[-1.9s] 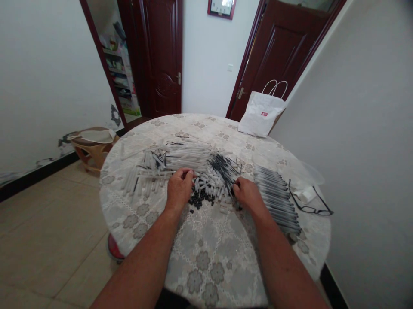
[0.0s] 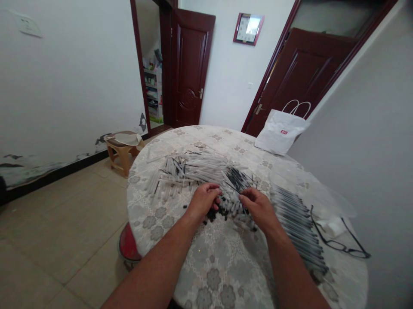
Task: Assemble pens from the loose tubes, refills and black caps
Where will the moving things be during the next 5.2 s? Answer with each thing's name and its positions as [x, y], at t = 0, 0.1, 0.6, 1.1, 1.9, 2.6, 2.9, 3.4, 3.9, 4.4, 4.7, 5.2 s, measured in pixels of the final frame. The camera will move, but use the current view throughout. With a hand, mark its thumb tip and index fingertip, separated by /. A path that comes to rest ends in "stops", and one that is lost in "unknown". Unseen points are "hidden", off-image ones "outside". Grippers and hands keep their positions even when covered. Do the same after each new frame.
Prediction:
translucent pen tube: [208, 186] [211, 188] [206, 180] [208, 179] [219, 186] [215, 187] [213, 187] [207, 182] [210, 185] [215, 185] stops
left hand: [222, 190]/[221, 187] [226, 192]/[225, 188] [210, 176]/[208, 179] [212, 177]/[209, 179] [226, 188]/[221, 186] [221, 186]/[218, 186] [224, 189]/[220, 189] [210, 179]/[208, 180] [217, 181]/[212, 182] [223, 185]/[218, 184] [225, 187]/[220, 186] [226, 189]/[222, 188]
right hand: [240, 197]/[240, 198] [236, 198]/[236, 200] [242, 196]/[239, 199] [244, 196]/[242, 199] [235, 196]/[230, 195] [233, 197]/[228, 195] [229, 200]/[226, 201] [236, 210]/[231, 208] [229, 214]/[227, 215] [236, 195]/[234, 193] stops

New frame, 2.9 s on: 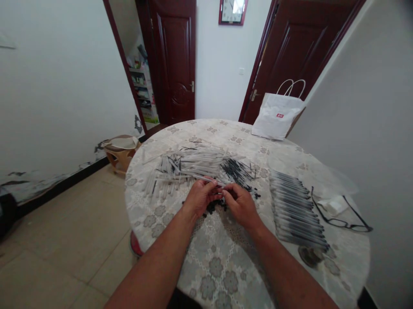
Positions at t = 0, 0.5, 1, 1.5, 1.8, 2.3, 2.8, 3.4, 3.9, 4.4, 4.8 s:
translucent pen tube: [208, 181] [201, 177] [204, 179] [209, 179] [211, 179] [212, 180] stops
left hand: [218, 182]/[215, 182] [203, 173]/[202, 175] [210, 175]/[207, 176] [216, 178]/[212, 178] [219, 180]/[214, 179] [220, 181]/[217, 180] [221, 182]/[218, 183] [221, 182]/[218, 184] [223, 184]/[220, 184] stops
right hand: [224, 192]/[222, 193] [233, 200]/[229, 199] [228, 205]/[226, 206] [231, 186]/[230, 184] [230, 186]/[229, 184] [229, 187]/[228, 185] [232, 184]/[229, 192] [230, 188]/[228, 192] stops

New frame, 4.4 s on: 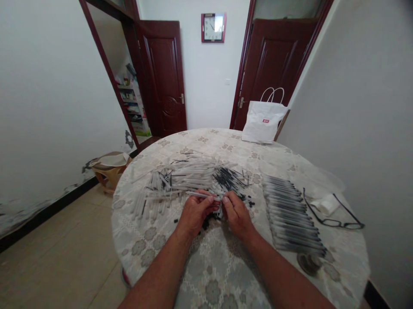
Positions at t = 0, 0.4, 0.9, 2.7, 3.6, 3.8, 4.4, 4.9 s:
translucent pen tube: [205, 196] [205, 197] [208, 196] [220, 191] [219, 192] [219, 192] [207, 195] [205, 194]
left hand: [214, 198]/[211, 197] [215, 198]/[212, 198] [215, 197]/[213, 198] [200, 192]/[198, 189] [200, 192]/[198, 188] [200, 192]/[199, 188] [194, 188]/[192, 186] [193, 186]/[192, 184]
right hand: [225, 199]/[223, 206] [224, 201]/[223, 207] [223, 201]/[220, 204] [240, 191]/[236, 190] [239, 193]/[235, 191] [239, 193]/[235, 190] [224, 203]/[220, 198] [217, 204]/[211, 201]

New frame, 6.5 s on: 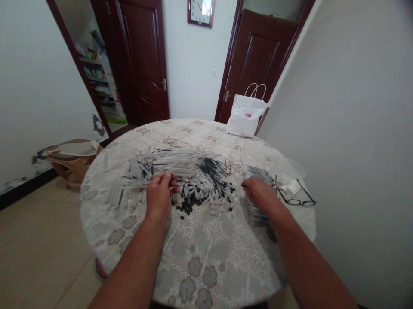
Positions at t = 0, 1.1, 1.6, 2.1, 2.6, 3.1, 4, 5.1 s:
black ink refill: hidden hidden hidden [222, 182] [226, 171] [205, 181] [202, 184] hidden
left hand: [172, 173]/[172, 175] [188, 180]/[187, 178] [185, 176]/[185, 179] [186, 176]/[185, 178] [185, 176]/[186, 179] [174, 173]/[175, 177] [189, 178]/[189, 180] [177, 174]/[179, 175]
right hand: [245, 188]/[243, 189] [198, 183]/[199, 183] [230, 184]/[230, 184] [227, 192]/[227, 193] [228, 183]/[228, 184] [217, 187]/[218, 188] [211, 189]/[211, 191] [192, 212]/[192, 212]

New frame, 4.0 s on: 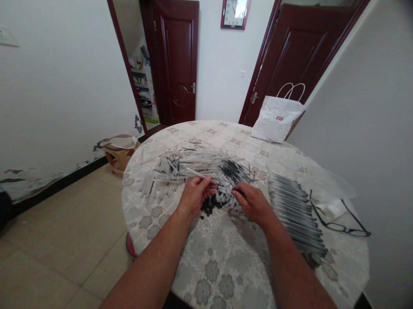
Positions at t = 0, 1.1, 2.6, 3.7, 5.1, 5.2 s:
translucent pen tube: [203, 178] [196, 177] [207, 179] [209, 181] [215, 180] [225, 172]
left hand: [212, 178]/[212, 180] [201, 172]/[202, 173] [218, 183]/[219, 181] [220, 185]/[221, 184] [217, 182]/[219, 184] [214, 184]/[216, 182]
right hand: [234, 192]/[233, 194] [212, 212]/[212, 212] [226, 187]/[226, 185] [230, 186]/[227, 198] [231, 187]/[228, 187] [238, 183]/[235, 182]

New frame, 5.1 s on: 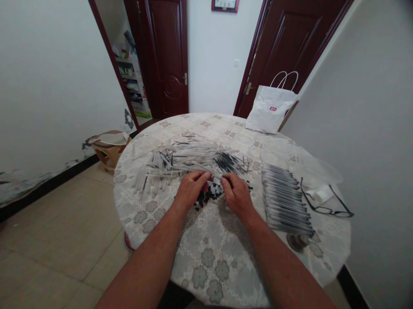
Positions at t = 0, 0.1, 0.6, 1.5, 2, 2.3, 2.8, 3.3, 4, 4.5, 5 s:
translucent pen tube: [208, 173] [218, 165] [222, 164] [216, 172] [209, 174] [203, 177] [202, 176] [213, 180] [279, 177] hidden hidden
left hand: [210, 175]/[212, 177] [208, 177]/[209, 175] [208, 188]/[210, 185] [193, 168]/[194, 167] [193, 166]/[196, 163] [190, 165]/[190, 162] [193, 166]/[193, 164] [209, 172]/[209, 170] [189, 165]/[190, 166] [182, 165]/[183, 166] [178, 165]/[181, 167]
right hand: [224, 179]/[221, 179] [231, 175]/[228, 174] [235, 174]/[233, 171] [233, 177]/[234, 175] [224, 183]/[223, 180] [213, 188]/[210, 182] [213, 185]/[209, 186] [219, 186]/[218, 186] [284, 182]/[281, 181] [265, 181]/[262, 179] [243, 189]/[244, 189]

